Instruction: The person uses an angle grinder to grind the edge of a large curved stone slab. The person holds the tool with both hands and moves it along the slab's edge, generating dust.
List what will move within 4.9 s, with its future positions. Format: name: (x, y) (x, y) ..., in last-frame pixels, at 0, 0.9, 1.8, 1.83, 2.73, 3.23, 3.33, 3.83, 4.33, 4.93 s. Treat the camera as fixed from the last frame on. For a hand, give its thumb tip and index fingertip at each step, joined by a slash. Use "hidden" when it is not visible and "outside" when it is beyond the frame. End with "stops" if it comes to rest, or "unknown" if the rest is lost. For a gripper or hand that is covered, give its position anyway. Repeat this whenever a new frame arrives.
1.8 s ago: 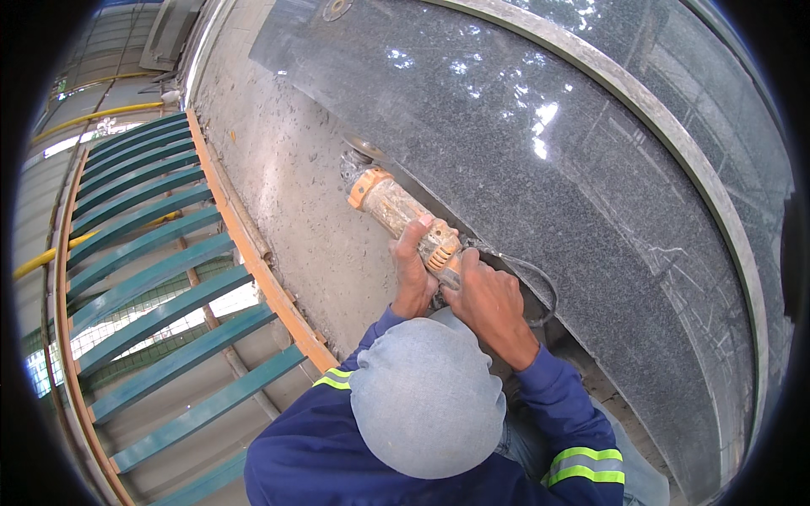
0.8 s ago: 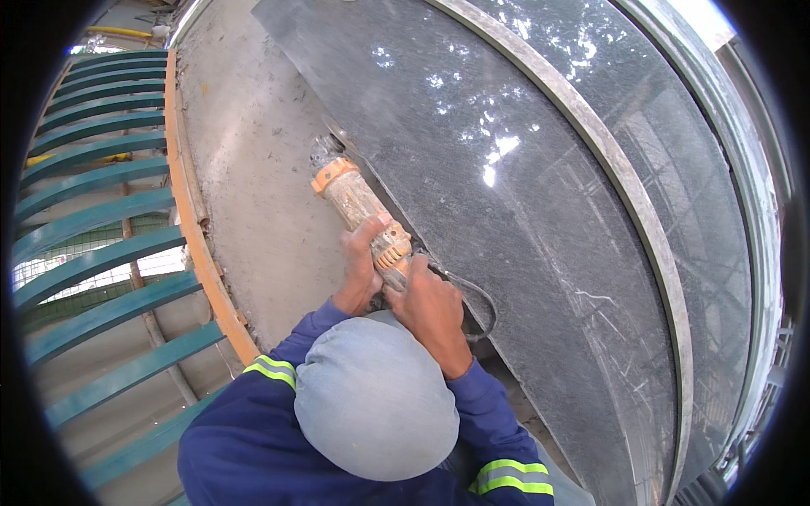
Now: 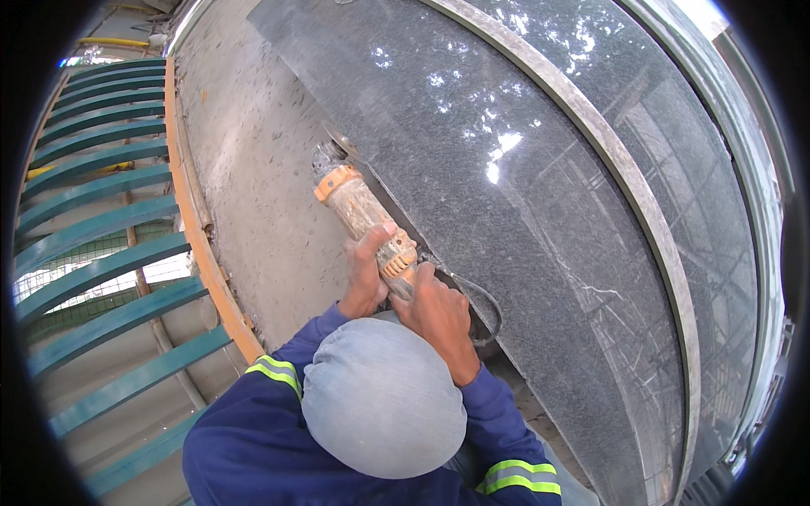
orange corded angle grinder: (363, 214) (364, 216) (363, 222) (361, 220) (397, 162) (402, 178) (403, 189) (371, 269) (434, 317) (424, 260)
left hand: (386, 227)/(390, 224) (384, 229)/(389, 226) (385, 236)/(390, 233) (383, 234)/(388, 231) (457, 170)/(455, 166) (465, 166)/(459, 156) (467, 172)/(459, 160) (325, 246)/(307, 230) (453, 319)/(449, 309) (437, 258)/(435, 251)
right hand: (397, 296)/(422, 285) (393, 298)/(421, 287) (396, 308)/(422, 295) (394, 305)/(419, 292) (424, 237)/(442, 229) (420, 234)/(436, 222) (412, 237)/(430, 224) (450, 352)/(446, 338) (458, 373)/(477, 357) (447, 323)/(468, 311)

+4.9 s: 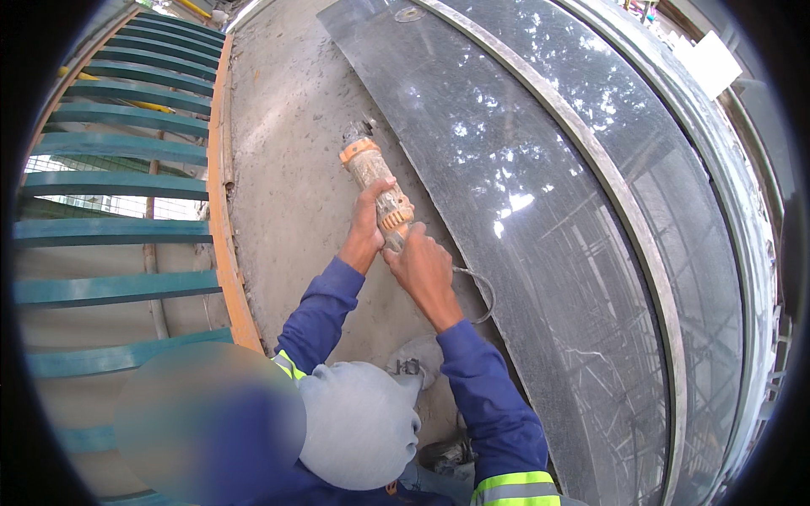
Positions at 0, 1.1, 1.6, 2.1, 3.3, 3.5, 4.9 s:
right hand: (389, 251)/(414, 244) (391, 247)/(420, 239) (391, 250)/(416, 240) (392, 250)/(416, 242) (391, 253)/(417, 244) (393, 257)/(419, 247) (397, 266)/(422, 256)

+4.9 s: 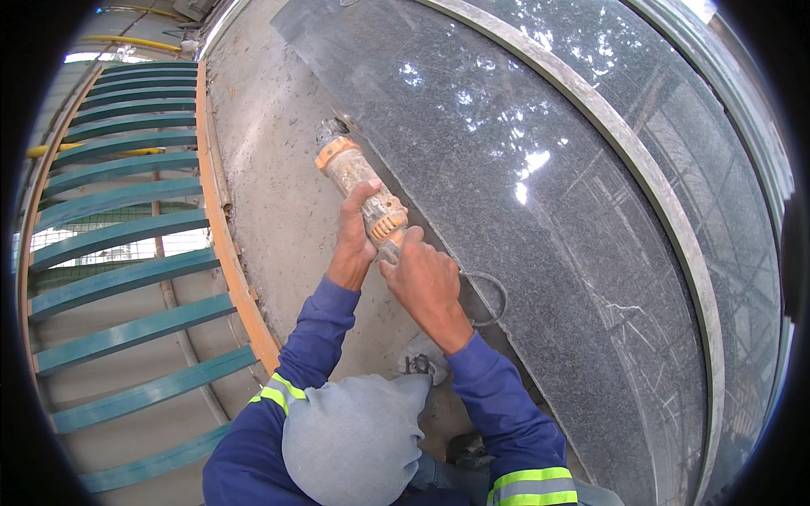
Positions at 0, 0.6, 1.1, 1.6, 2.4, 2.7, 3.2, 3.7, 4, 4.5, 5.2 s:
orange corded angle grinder: (359, 182) (352, 167) (358, 178) (360, 180) stops
left hand: (374, 182)/(381, 184) (364, 166)/(372, 168) (372, 178)/(378, 179) (374, 181)/(381, 182) (374, 183)/(381, 183) (372, 179)/(378, 179) (374, 185)/(382, 188) stops
right hand: (386, 265)/(411, 250) (379, 245)/(403, 229) (383, 258)/(408, 243) (387, 263)/(412, 250) (388, 266)/(412, 251) (386, 260)/(410, 245) (388, 270)/(414, 254) stops

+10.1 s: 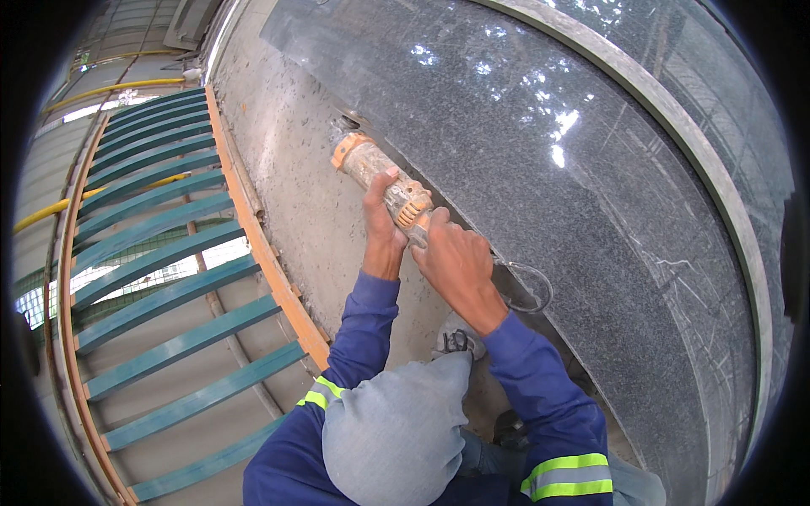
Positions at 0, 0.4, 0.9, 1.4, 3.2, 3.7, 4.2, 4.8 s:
orange corded angle grinder: (378, 173) (383, 179) (386, 183) stops
left hand: (391, 174)/(400, 174) (397, 181)/(407, 181) (402, 182)/(411, 183) (403, 186)/(410, 184) stops
right hand: (418, 251)/(440, 234) (426, 261)/(450, 242) (428, 261)/(452, 244) (430, 265)/(455, 247) (432, 271)/(458, 255) (432, 267)/(456, 251) (429, 263)/(456, 250) (434, 270)/(460, 254)

